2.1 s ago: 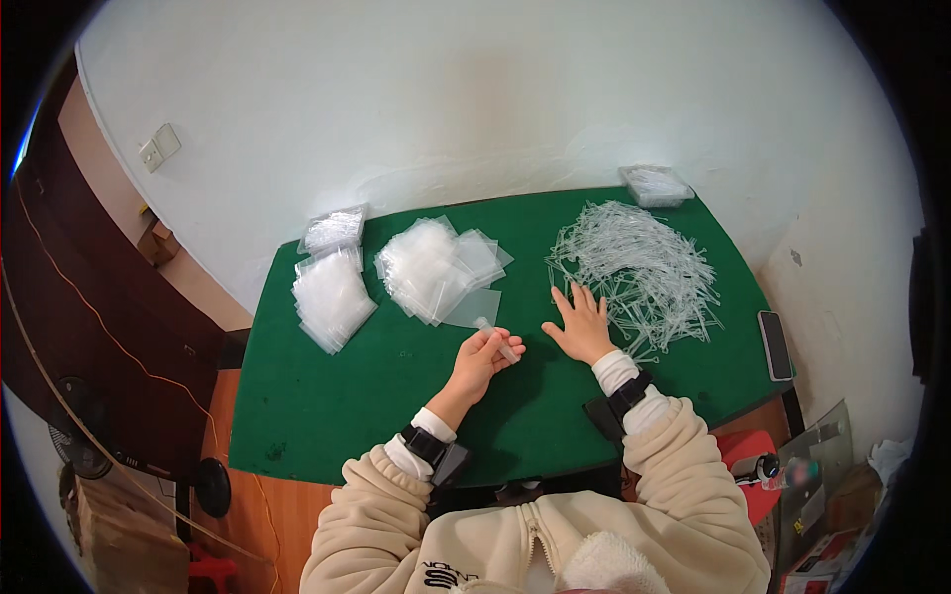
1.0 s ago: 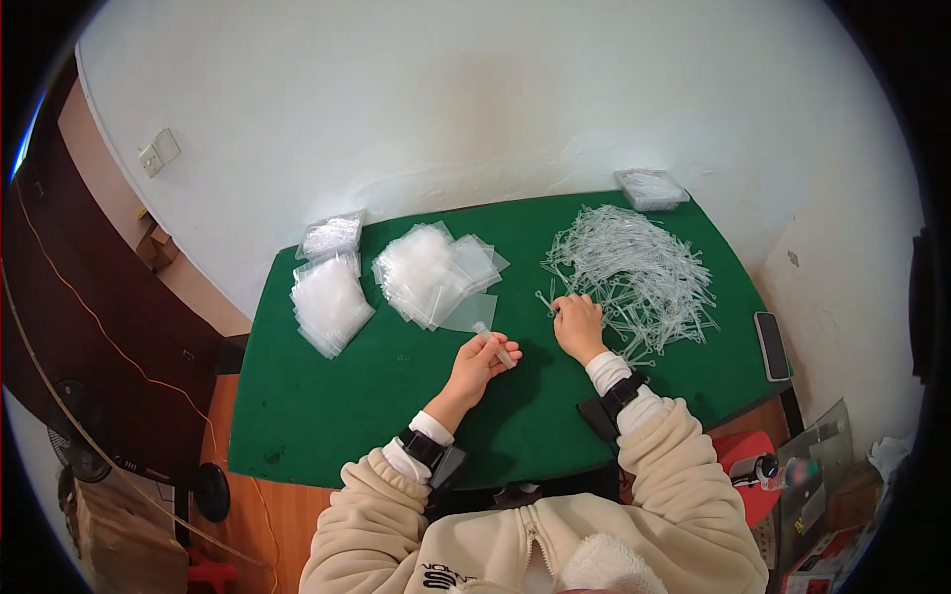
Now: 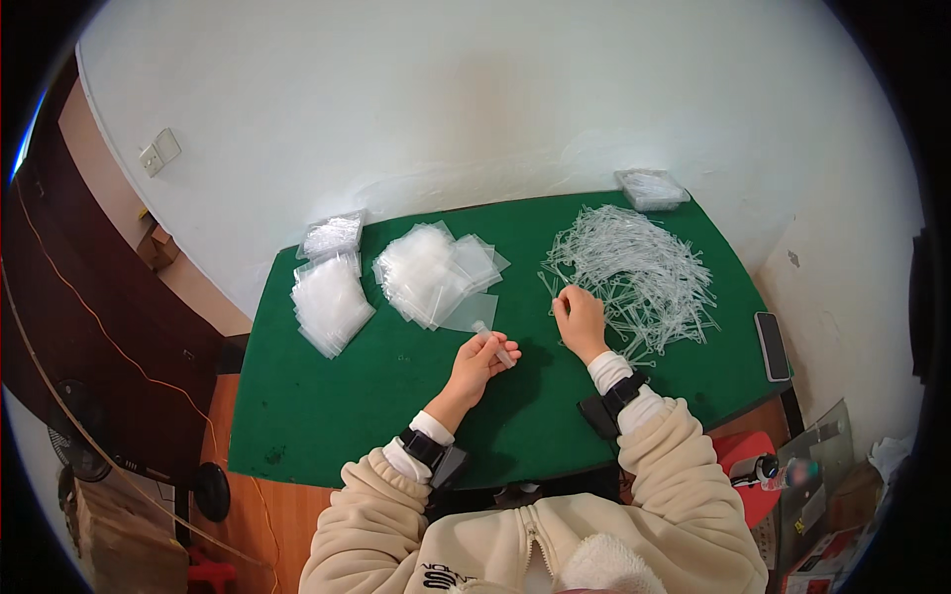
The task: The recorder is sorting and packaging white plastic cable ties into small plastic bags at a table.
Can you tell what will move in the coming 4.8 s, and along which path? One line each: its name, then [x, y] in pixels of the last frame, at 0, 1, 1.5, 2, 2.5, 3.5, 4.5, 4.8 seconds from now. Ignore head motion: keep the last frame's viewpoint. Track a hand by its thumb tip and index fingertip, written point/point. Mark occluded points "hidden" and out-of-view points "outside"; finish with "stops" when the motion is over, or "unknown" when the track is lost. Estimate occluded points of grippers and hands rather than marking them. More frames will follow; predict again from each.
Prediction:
bundle of white cable ties: [496, 342] [498, 337] [499, 343] [515, 350] [518, 345] [515, 349] stops
single white cable tie: [554, 297] [507, 340] hidden hidden hidden hidden hidden hidden
right hand: [556, 302]/[562, 303] [519, 349]/[519, 359] [516, 351]/[521, 356] [524, 349]/[524, 344] [518, 352]/[523, 347] [519, 355]/[521, 352] stops

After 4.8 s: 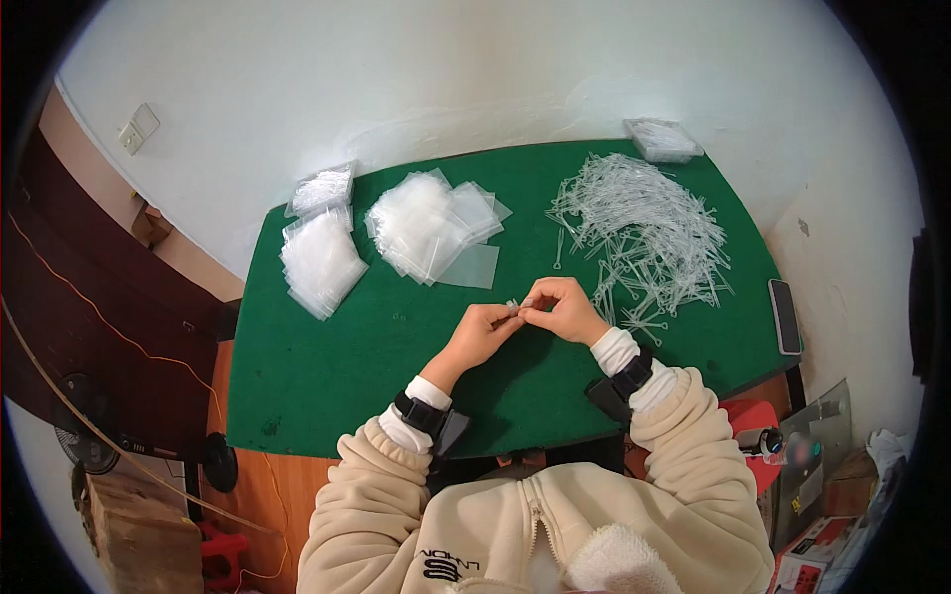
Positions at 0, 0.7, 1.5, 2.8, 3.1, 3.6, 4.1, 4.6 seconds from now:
bundle of white cable ties: [514, 307] [515, 300] [449, 272] [459, 283] [468, 282] [513, 323] [513, 330] [522, 329]
small clear zip bag: [470, 266] [470, 266] [517, 294] [488, 291] [494, 286] [526, 360] [526, 353] [532, 359]
left hand: [518, 321]/[520, 313] [521, 316]/[521, 315] [446, 265]/[450, 258] [460, 277]/[467, 268] [471, 279]/[482, 274] [517, 327]/[526, 333] [510, 314]/[517, 315] [506, 333]/[504, 327]
right hand: [524, 314]/[530, 311] [519, 307]/[516, 301] [546, 320]/[538, 296] [478, 311]/[481, 260] [485, 299]/[491, 254] [497, 286]/[507, 296] [501, 301]/[513, 300] [503, 303]/[519, 299]

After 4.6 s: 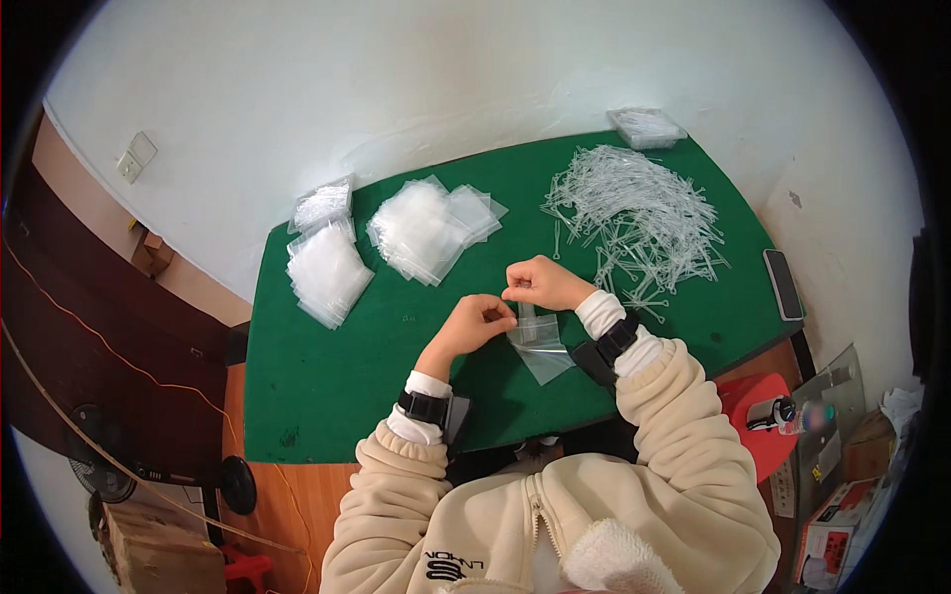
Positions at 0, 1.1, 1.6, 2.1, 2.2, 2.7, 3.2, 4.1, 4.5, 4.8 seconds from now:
bundle of white cable ties: [528, 319] [529, 318] [510, 299] [490, 276] [488, 276] [485, 305] [482, 289] [473, 293] [445, 281] [488, 283]
small clear zip bag: [539, 347] [517, 333] [512, 305] [496, 281] [492, 281] [490, 304] [486, 291] [477, 292] [448, 285] [491, 283]
left hand: [512, 325]/[510, 320] [508, 305]/[503, 304] [492, 289]/[489, 290] [472, 276]/[468, 277] [468, 276]/[465, 276] [466, 278]/[464, 287] [441, 267]/[458, 271] [441, 266]/[458, 280] [419, 265]/[431, 269] [472, 278]/[469, 270]
right hand: [506, 296]/[522, 291] [514, 295]/[529, 290] [524, 251]/[522, 267] [507, 265]/[507, 270] [502, 277]/[504, 275] [501, 297]/[503, 296] [509, 262]/[509, 271] [497, 285]/[501, 292] [494, 285]/[495, 274] [494, 290]/[490, 263]

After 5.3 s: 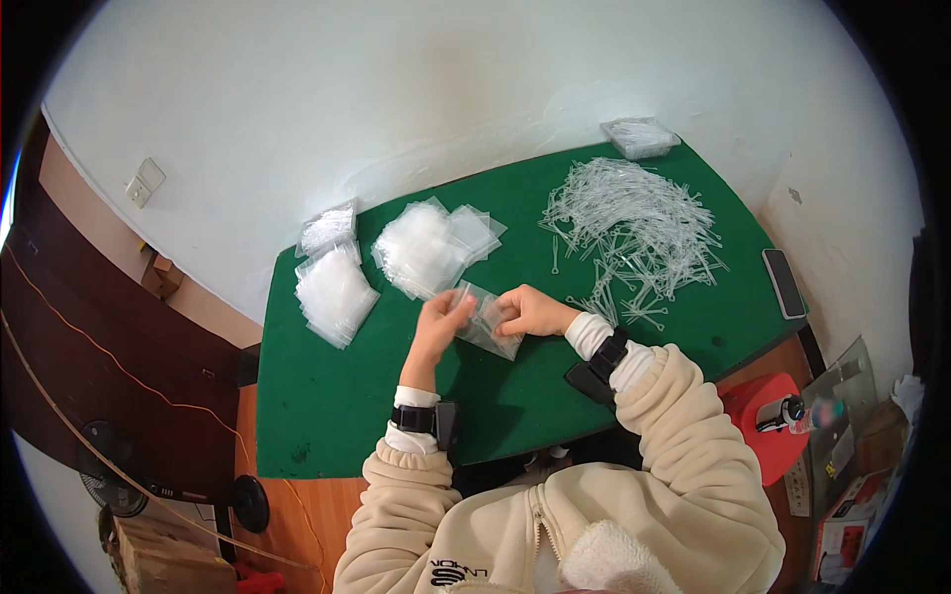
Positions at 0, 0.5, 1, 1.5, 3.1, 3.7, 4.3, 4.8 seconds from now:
bundle of white cable ties: [489, 321] [490, 316] [489, 320] [514, 336] [525, 343] [527, 330] [524, 342] [526, 332]
small clear zip bag: [489, 321] [490, 316] [491, 319] [516, 336] [528, 343] [529, 328] [527, 339] [528, 330]
left hand: [464, 297]/[463, 301] [466, 295]/[470, 307] [467, 297]/[470, 310] [496, 308]/[493, 320] [500, 317]/[499, 320] [494, 311]/[496, 319] stops
right hand: [500, 331]/[491, 322] [498, 296]/[517, 305] [517, 264]/[524, 285] [498, 302]/[500, 306] [501, 309]/[508, 313] [512, 288]/[517, 292] [505, 314]/[504, 309] [520, 296]/[521, 296]

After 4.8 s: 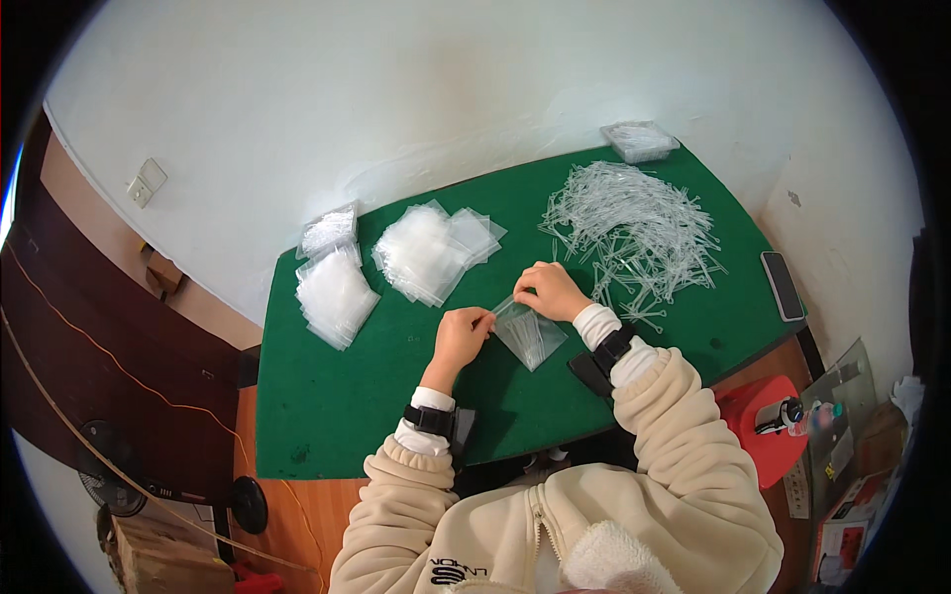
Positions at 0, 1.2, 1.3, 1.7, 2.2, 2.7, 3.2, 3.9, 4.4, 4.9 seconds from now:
left hand: [491, 316]/[489, 323] [508, 327]/[508, 325] [506, 326]/[504, 332] [508, 328]/[505, 333] [498, 317]/[498, 322] [502, 320]/[499, 322] [501, 322]/[497, 322] [503, 317]/[503, 321] [495, 306]/[493, 312] [504, 320]/[499, 321]
right hand: [520, 298]/[522, 298] [510, 292]/[507, 298] [508, 292]/[507, 298] [504, 308]/[507, 314] [506, 304]/[509, 308] [506, 306]/[510, 308] [513, 300]/[520, 307] [516, 294]/[521, 300] [520, 286]/[524, 292] [512, 311]/[513, 307]

